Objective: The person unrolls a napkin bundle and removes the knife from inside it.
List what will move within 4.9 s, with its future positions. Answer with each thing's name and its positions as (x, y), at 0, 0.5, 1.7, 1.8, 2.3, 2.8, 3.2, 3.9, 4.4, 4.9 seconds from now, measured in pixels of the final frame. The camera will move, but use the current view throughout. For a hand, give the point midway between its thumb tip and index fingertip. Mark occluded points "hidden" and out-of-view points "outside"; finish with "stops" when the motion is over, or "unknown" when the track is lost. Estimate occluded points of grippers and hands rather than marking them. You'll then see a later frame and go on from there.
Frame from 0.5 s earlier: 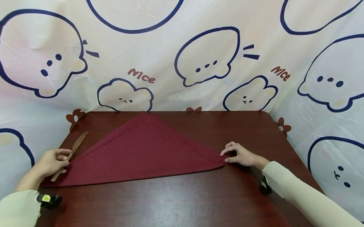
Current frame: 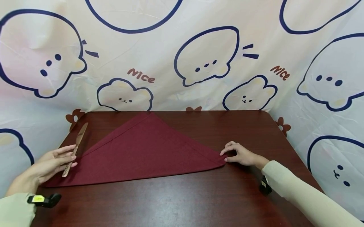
rose-gold table knife: (75, 150) (86, 145) (113, 141) (115, 141) (124, 139) (132, 137) (139, 135) (154, 132) (164, 130) (169, 129)
left hand: (72, 152) (82, 148) (111, 144) (114, 144) (123, 141) (131, 139) (138, 137) (152, 134) (162, 132) (167, 131)

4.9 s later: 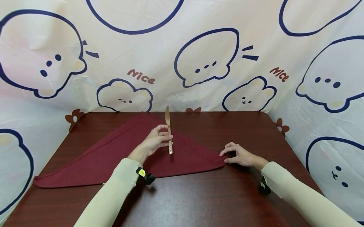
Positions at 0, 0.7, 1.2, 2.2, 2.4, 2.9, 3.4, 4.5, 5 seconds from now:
rose-gold table knife: (169, 130) (171, 130) (171, 130) (188, 129) (190, 129) (197, 129) (201, 129) (206, 128) (206, 128)
left hand: (167, 132) (169, 132) (169, 132) (186, 131) (189, 131) (196, 131) (199, 131) (205, 131) (205, 130)

